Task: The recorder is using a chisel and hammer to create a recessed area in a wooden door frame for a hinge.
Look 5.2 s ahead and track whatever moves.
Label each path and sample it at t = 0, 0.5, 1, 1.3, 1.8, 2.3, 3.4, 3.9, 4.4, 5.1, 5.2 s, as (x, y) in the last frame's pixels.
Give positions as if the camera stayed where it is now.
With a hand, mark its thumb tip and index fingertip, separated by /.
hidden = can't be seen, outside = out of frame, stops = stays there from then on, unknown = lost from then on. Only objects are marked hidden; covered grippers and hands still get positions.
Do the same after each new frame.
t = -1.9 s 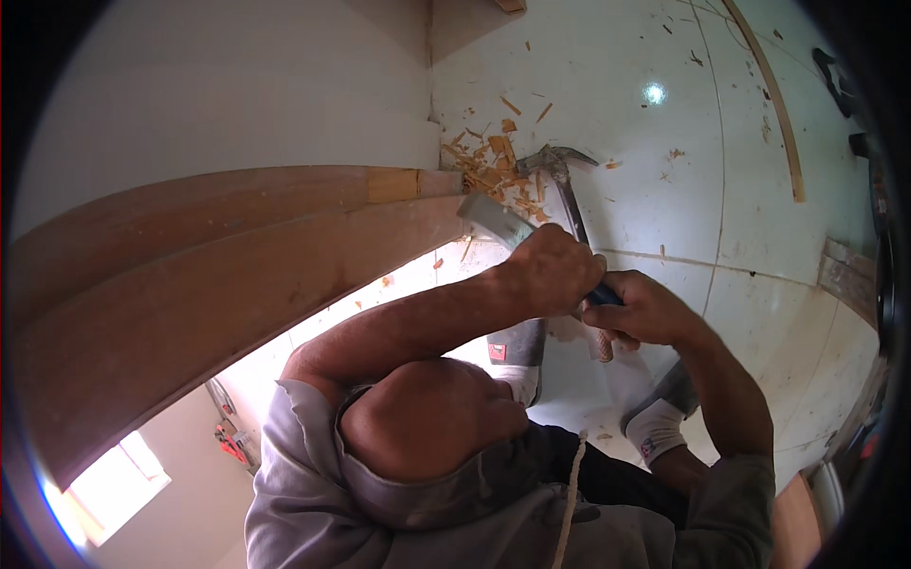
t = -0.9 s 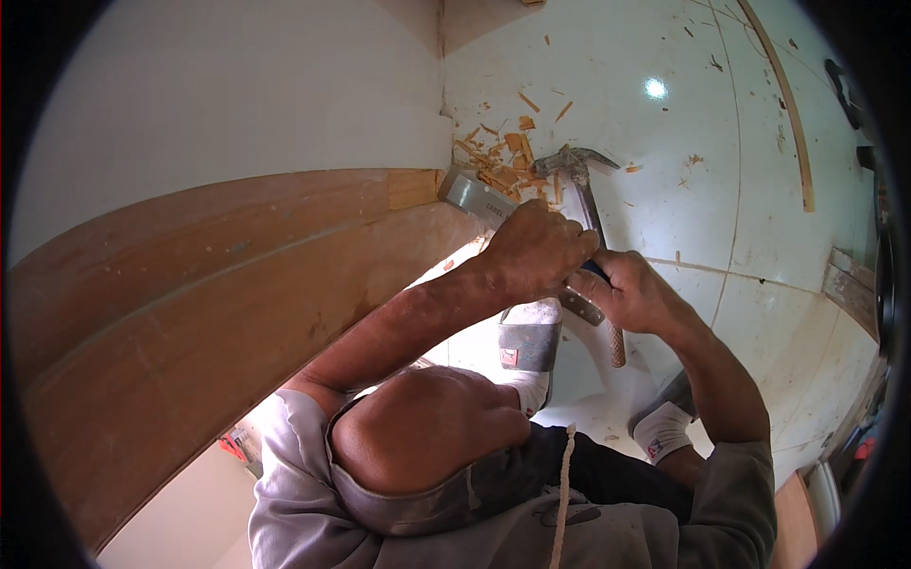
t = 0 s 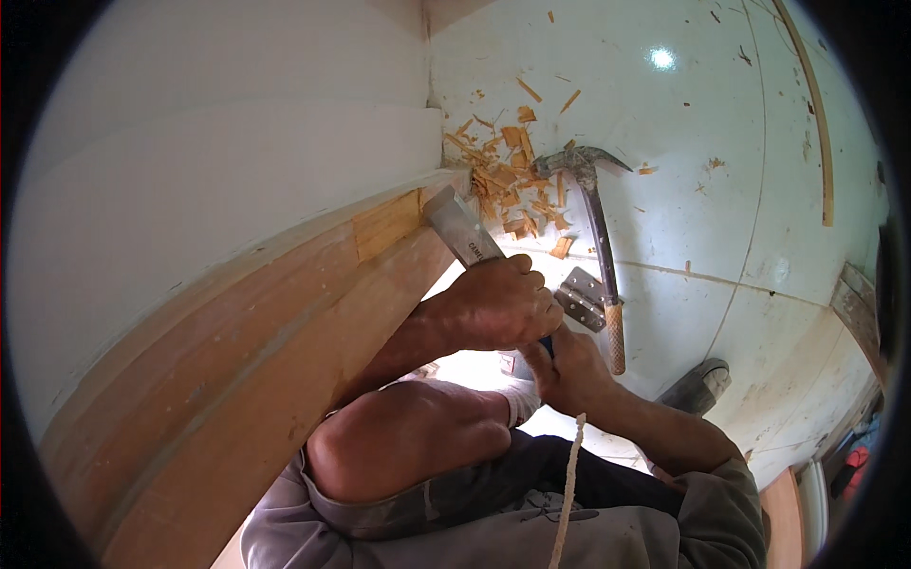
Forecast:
blue-handled wood chisel: (491, 267) (506, 259) (500, 264) (489, 271) (487, 263) (502, 248) (475, 267) (481, 259) (510, 224) (534, 282) (556, 309)
left hand: (533, 324)/(534, 315) (574, 318)/(573, 302) (561, 326)/(559, 307) (531, 333)/(529, 324) (535, 331)/(534, 322) (559, 302)/(557, 291) (508, 324)/(505, 322) (504, 318)/(501, 317) (565, 269)/(567, 256) (582, 312)/(590, 297) (599, 338)/(603, 315)
right hand: (520, 348)/(541, 329) (560, 343)/(572, 319) (545, 342)/(558, 322) (518, 356)/(539, 343) (520, 349)/(543, 333) (545, 320)/(560, 301) (492, 343)/(508, 331) (487, 338)/(506, 317) (560, 281)/(573, 276) (585, 336)/(605, 323) (610, 341)/(632, 327)

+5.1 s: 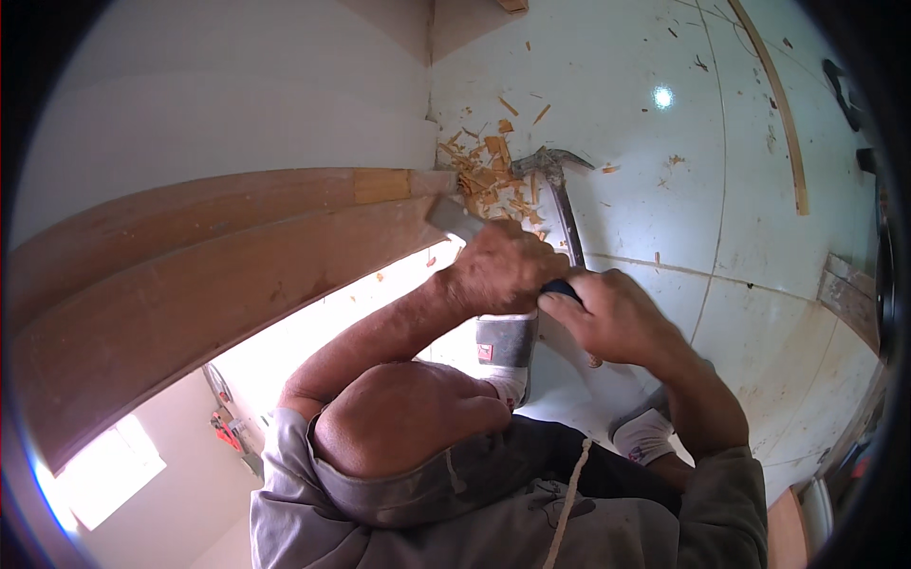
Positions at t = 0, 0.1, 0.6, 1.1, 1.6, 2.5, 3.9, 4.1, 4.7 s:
blue-handled wood chisel: (504, 253) (524, 277) (481, 311) (464, 311) (460, 309) (444, 56) (441, 72) (432, 73) (438, 77)
claw hammer: (568, 225) (568, 225) (568, 225) (568, 225) (568, 225) (571, 231) (690, 30) hidden hidden
left hand: (550, 286)/(556, 270) (567, 311)/(570, 288) (538, 317)/(530, 295) (530, 307)/(525, 277) (539, 296)/(525, 275) outside/(463, 35) (479, 39)/(443, 69) (473, 38)/(437, 65) (482, 40)/(444, 66)
right hand: (548, 296)/(571, 294) (571, 299)/(596, 294) (438, 207)/(418, 170) (449, 204)/(435, 192) (446, 203)/(427, 188) (570, 249)/(579, 240) (650, 20)/(661, 50) outside/(646, 16) outside/(642, 17)

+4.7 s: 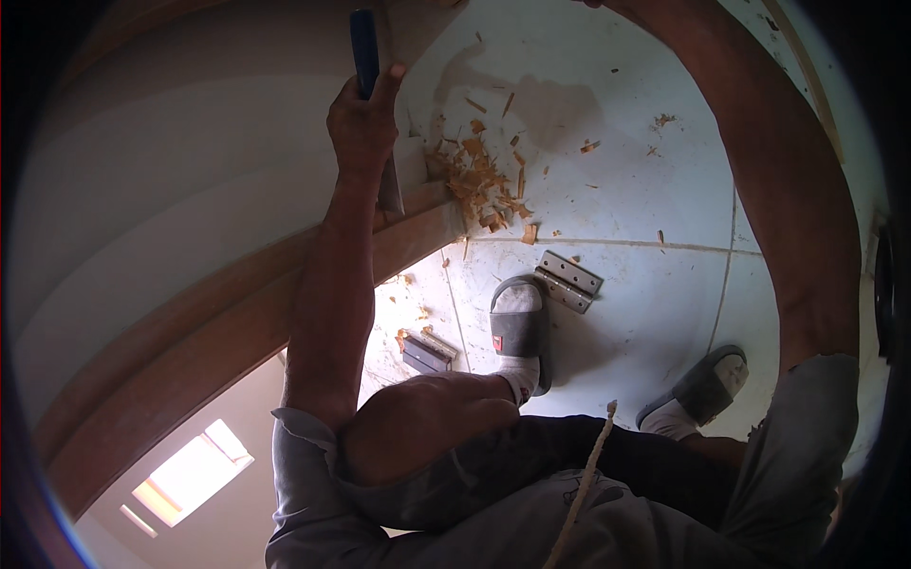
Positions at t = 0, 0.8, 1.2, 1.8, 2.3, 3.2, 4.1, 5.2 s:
blue-handled wood chisel: (377, 114) (377, 113) (382, 113) (393, 111) (391, 109) (389, 113) (389, 113) (395, 118)
left hand: (399, 66)/(383, 99) (403, 67)/(383, 99) (409, 68)/(389, 98) (432, 75)/(408, 107) (428, 73)/(403, 105) (430, 75)/(403, 110) (422, 76)/(401, 109) (434, 83)/(406, 116)
right hand: outside outside outside outside outside outside outside (550, 8)/(571, 16)

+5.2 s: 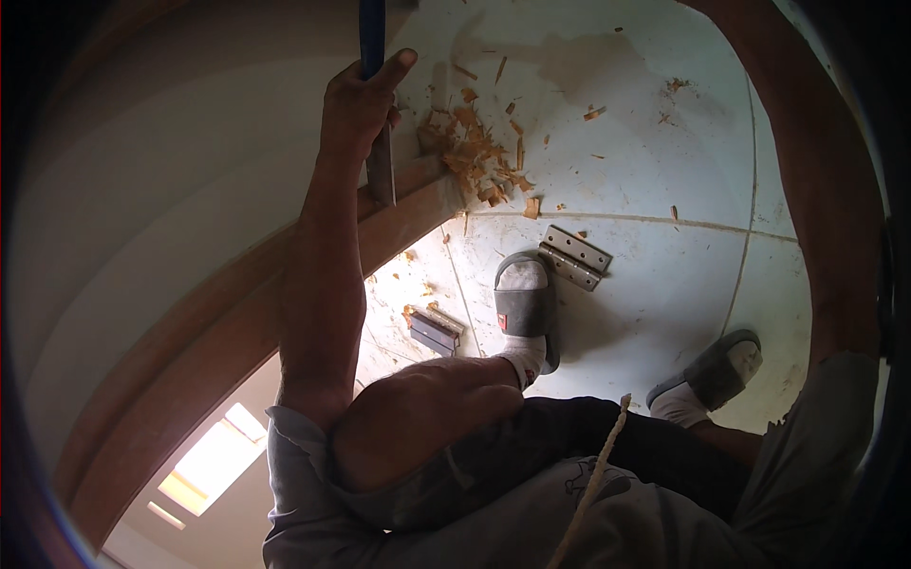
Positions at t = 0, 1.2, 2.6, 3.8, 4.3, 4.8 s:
blue-handled wood chisel: (376, 94) (409, 95) (383, 97) (373, 96) stops
left hand: (415, 52)/(389, 90) (457, 63)/(420, 101) (431, 54)/(397, 91) (415, 49)/(390, 86) (410, 51)/(391, 91) (406, 49)/(388, 90)
right hand: outside outside (590, 24)/(611, 38) outside outside outside

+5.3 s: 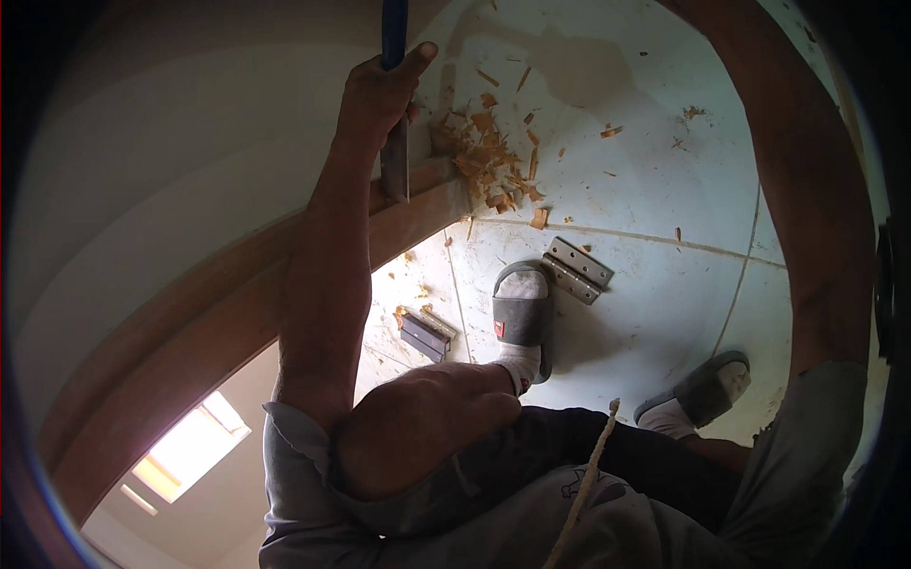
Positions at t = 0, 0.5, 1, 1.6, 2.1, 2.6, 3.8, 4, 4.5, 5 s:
left hand: (436, 49)/(411, 88) (442, 53)/(415, 92) (442, 54)/(414, 92) (449, 57)/(416, 95) (446, 56)/(417, 95) (444, 57)/(417, 95) (442, 59)/(416, 96) (438, 62)/(414, 99) (436, 60)/(414, 94) (409, 50)/(396, 80)

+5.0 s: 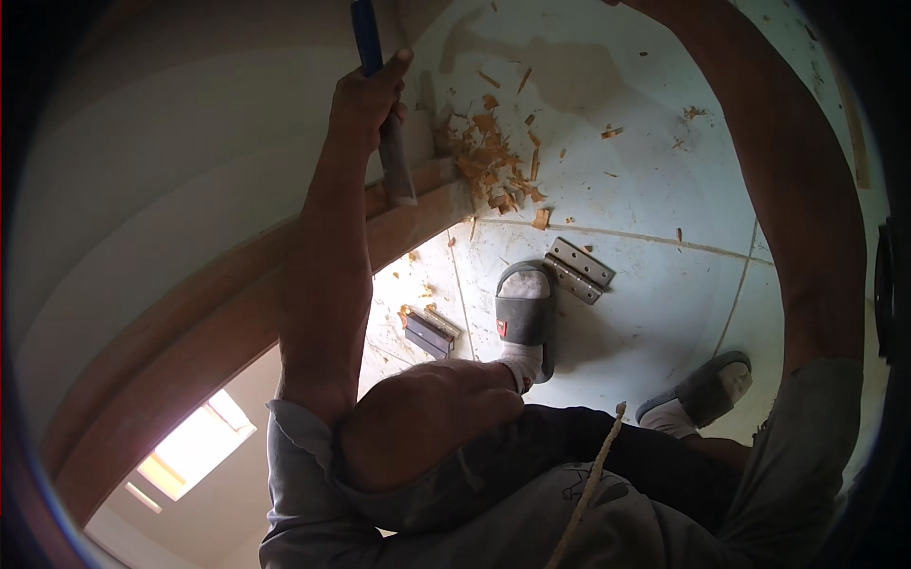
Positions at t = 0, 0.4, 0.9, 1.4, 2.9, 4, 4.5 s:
blue-handled wood chisel: (382, 102) (383, 87) (505, 237) (463, 304) (503, 256) (458, 234) (427, 252)
claw hammer: hidden (617, 72) (586, 144) (572, 149) stops
left hand: (406, 50)/(394, 81) (425, 25)/(408, 64) (560, 245)/(527, 236) (506, 336)/(501, 308) (544, 278)/(529, 247) (514, 245)/(502, 225) (500, 260)/(470, 249)
right hand: outside (599, 78)/(618, 106) (593, 158)/(605, 145) (395, 190)/(407, 178) (526, 211)/(524, 233) (491, 280)/(516, 265) (454, 329)/(464, 271)

